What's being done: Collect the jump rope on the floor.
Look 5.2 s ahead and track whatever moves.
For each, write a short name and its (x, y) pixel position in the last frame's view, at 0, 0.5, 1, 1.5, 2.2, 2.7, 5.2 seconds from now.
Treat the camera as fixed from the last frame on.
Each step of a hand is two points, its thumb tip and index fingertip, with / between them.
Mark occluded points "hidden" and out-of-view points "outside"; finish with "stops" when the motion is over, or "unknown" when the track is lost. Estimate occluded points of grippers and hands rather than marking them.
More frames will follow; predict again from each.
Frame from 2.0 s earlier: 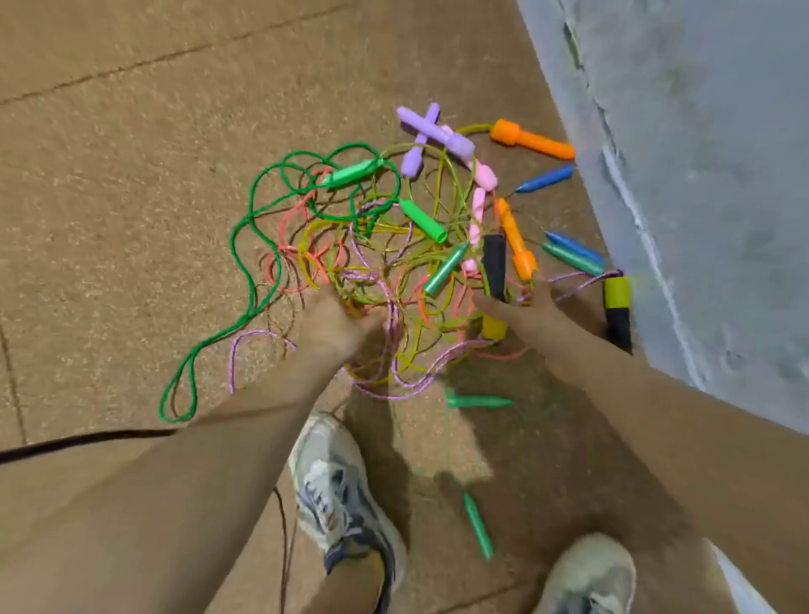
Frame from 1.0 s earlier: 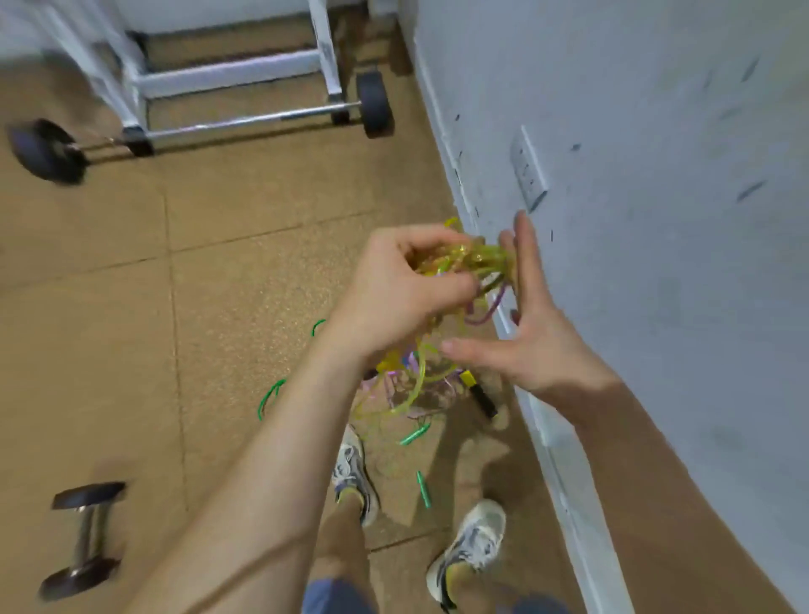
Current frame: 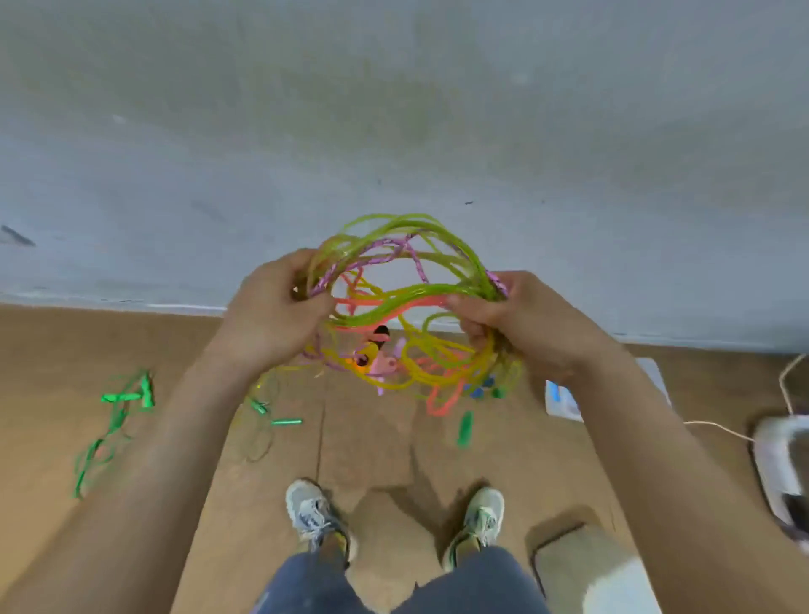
tangled bunch of colorful jump ropes: (407, 304) (664, 417) (535, 457) stops
pink jump rope: (386, 361) (506, 454) (528, 461) stops
thick bright green jump rope: (116, 418) (116, 418) (116, 418) (116, 418) (116, 418) (128, 441) (215, 296)
jump rope with black and yellow handles: (373, 348) (453, 409) (279, 369) (279, 369) (279, 369) (279, 369) (314, 339)
thin jump rope with slim green handles: (269, 418) (269, 418) (269, 418) (269, 418) (269, 418) (269, 418) (225, 304)
left hand: (333, 300)/(341, 285) (621, 399)/(620, 375) (493, 405)/(509, 397) (189, 522)/(186, 488) (134, 501)/(115, 501) (140, 487)/(123, 488) (190, 262)/(196, 255)
right hand: (443, 300)/(467, 320) (682, 437)/(674, 450) (587, 421)/(576, 414) (298, 438)/(277, 416) (144, 436)/(116, 406) (153, 420)/(133, 419) (288, 352)/(287, 346)

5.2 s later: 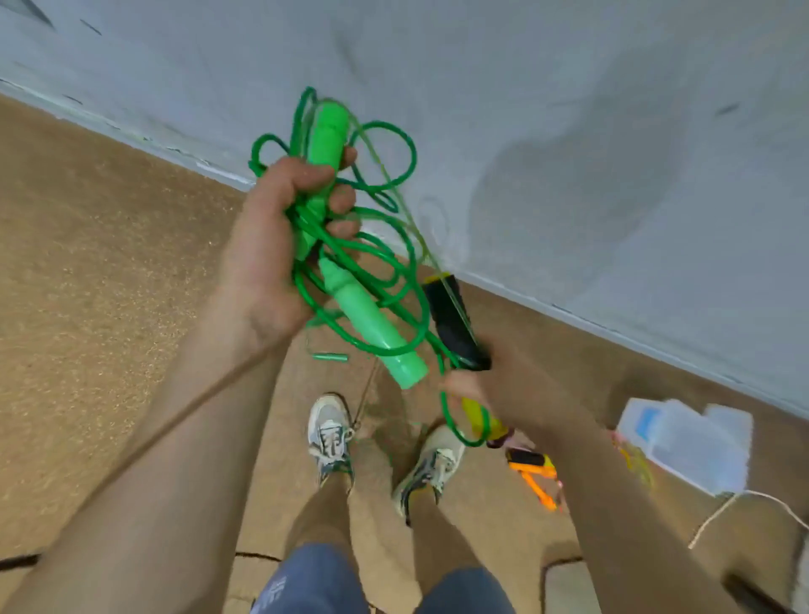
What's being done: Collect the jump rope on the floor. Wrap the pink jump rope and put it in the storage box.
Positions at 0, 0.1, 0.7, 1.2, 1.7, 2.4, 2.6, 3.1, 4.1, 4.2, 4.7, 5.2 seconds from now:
tangled bunch of colorful jump ropes: (544, 475) (544, 475) (544, 475) (544, 475) (544, 475) (544, 475) (544, 475) (643, 532) (607, 458) (628, 477) (715, 557) (682, 541)
pink jump rope: hidden (575, 477) (575, 477) (575, 477) (575, 477) (575, 477) (575, 477) (577, 475) (550, 420) (568, 430) (687, 451) (689, 463)
thick bright green jump rope: (348, 247) (351, 273) outside outside outside (594, 454) (618, 487) (612, 477) stops
jump rope with black and yellow handles: (463, 348) (540, 366) outside outside outside (682, 464) (671, 524) stops
thin jump rope with slim green handles: (367, 272) (400, 265) (680, 547) outside (771, 430) (521, 377) (547, 424) (494, 371) stops
left hand: (331, 179)/(344, 163) (358, 244)/(347, 210) outside outside outside (607, 460)/(605, 432) (632, 466)/(630, 456) (670, 520)/(661, 513) (616, 441)/(623, 437) (651, 453)/(658, 448) (769, 517)/(763, 509) outside
right hand: (437, 376)/(442, 369) (510, 397)/(525, 386) outside outside outside (642, 434)/(639, 412) (646, 445)/(639, 430) (653, 499)/(651, 505) (642, 428)/(641, 436) (679, 440)/(673, 449) outside outside/(803, 464)

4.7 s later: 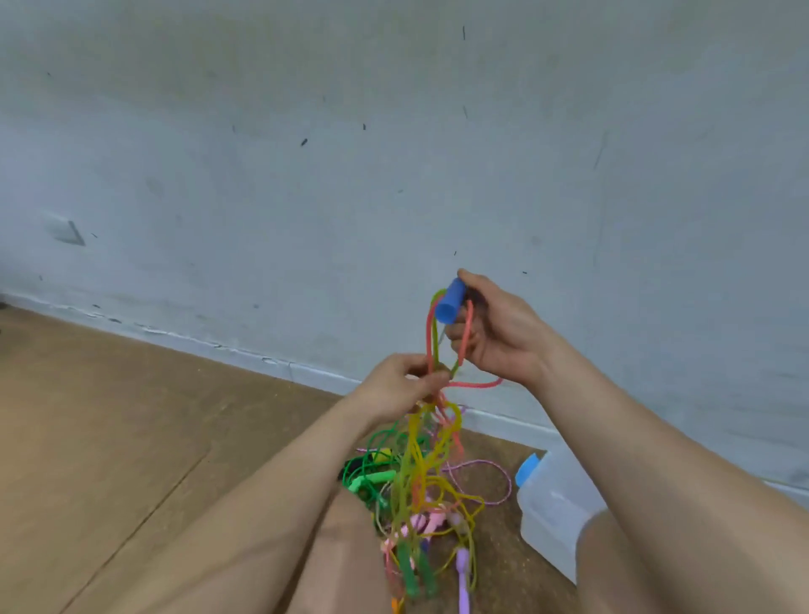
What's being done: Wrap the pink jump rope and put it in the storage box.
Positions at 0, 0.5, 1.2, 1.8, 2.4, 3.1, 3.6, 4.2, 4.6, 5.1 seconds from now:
tangled bunch of colorful jump ropes: (423, 487) (410, 508) (408, 484) (386, 441) (402, 435) (367, 469) (367, 469) (419, 514) (420, 533) (420, 533)
pink jump rope: (436, 405) (389, 375) (411, 335) (376, 403) (404, 388) (354, 346) (400, 353) (439, 328) (408, 351) (419, 400)
left hand: (442, 374)/(445, 376) (360, 242)/(376, 251) (411, 423)/(419, 416) (368, 305)/(375, 320) (378, 326)/(383, 327) (299, 224)/(311, 230) (275, 331)/(273, 310) (371, 360)/(374, 359) (342, 319)/(346, 327) (439, 354)/(430, 358)
right hand: (458, 275)/(459, 300) (472, 317)/(481, 324) (401, 197)/(396, 212) (379, 338)/(369, 330) (401, 322)/(397, 338) (351, 399)/(356, 413) (402, 262)/(399, 286) (458, 204)/(455, 226) (451, 284)/(449, 297) (426, 295)/(431, 288)

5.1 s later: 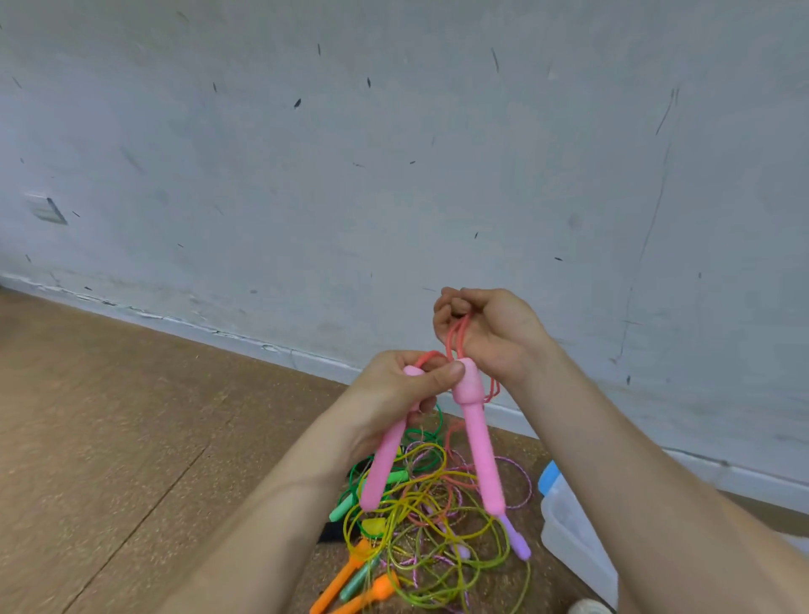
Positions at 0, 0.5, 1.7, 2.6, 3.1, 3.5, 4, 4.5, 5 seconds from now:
pink jump rope: (436, 411) (427, 399) outside (762, 525) (708, 459) (642, 488) outside (682, 483) (673, 415)
left hand: (467, 375)/(456, 380) (458, 350)/(450, 347) (702, 479)/(690, 545) (695, 471)/(724, 487) (688, 511)/(669, 481) (605, 584)/(660, 525) (686, 580)/(668, 569) (696, 556)/(664, 524) (600, 432)/(628, 458)
right hand: (448, 296)/(455, 289) (462, 324)/(474, 358) outside (774, 541)/(761, 547) (716, 509)/(739, 504) (712, 545)/(681, 502) outside (748, 574)/(745, 590) (682, 487)/(680, 488)

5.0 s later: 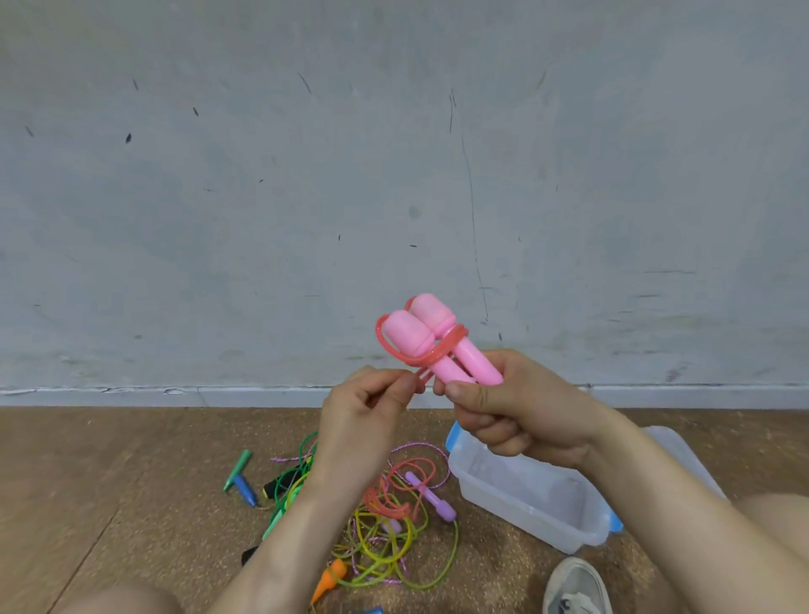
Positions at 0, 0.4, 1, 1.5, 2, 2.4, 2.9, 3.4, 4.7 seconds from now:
pink jump rope: (442, 347) (444, 353) (435, 471) (404, 439) (393, 365) (409, 325) (423, 325) (392, 398) (390, 432)
left hand: (413, 376)/(427, 388) (430, 401)/(419, 413) (422, 432)/(429, 436) (408, 391)/(412, 400) (404, 370)/(398, 378) (407, 351)/(413, 356) (422, 373)/(413, 365) (402, 364)/(396, 367) (406, 385)/(409, 392)
right hand: (438, 395)/(436, 395) (449, 388)/(462, 398) (469, 491)/(479, 481) (402, 388)/(438, 424) (416, 320)/(424, 376) (445, 296)/(437, 343) (447, 336)/(456, 336) (385, 400)/(411, 396) (377, 394)/(424, 421)

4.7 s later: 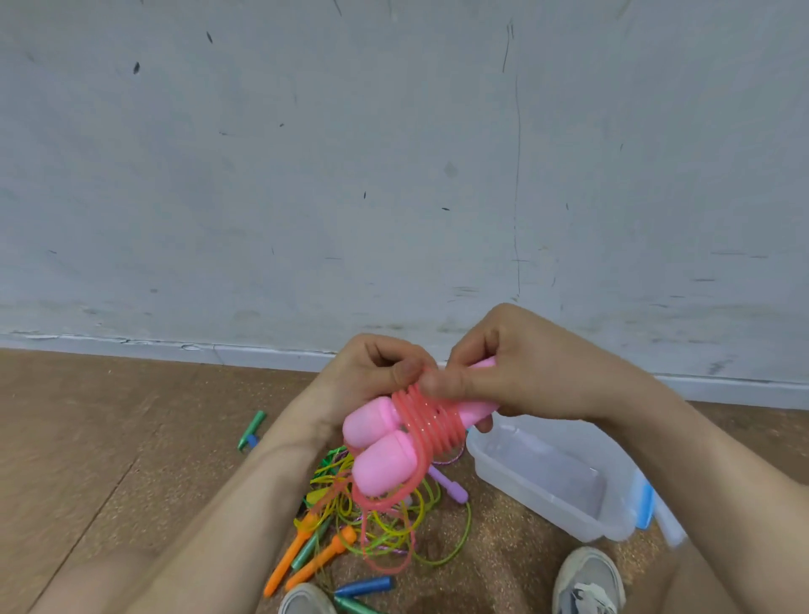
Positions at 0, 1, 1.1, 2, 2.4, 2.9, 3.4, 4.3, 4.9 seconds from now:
pink jump rope: (423, 424) (423, 298) (422, 317) (411, 409) (420, 427) (400, 325) (430, 336) (411, 403) (407, 352)
left hand: (444, 371)/(443, 376) (436, 349)/(427, 338) (431, 373)/(427, 346) (420, 341)/(415, 373) (415, 411)/(408, 387) (422, 351)/(434, 354) (441, 365)/(435, 373) (411, 348)/(421, 362) (437, 370)/(441, 392)
right hand: (413, 382)/(464, 415) (455, 264)/(462, 278) (449, 276)/(463, 290) (410, 339)/(428, 373) (429, 387)/(419, 378) (429, 311)/(439, 308) (446, 319)/(458, 315) (424, 347)/(418, 345) (427, 325)/(437, 321)

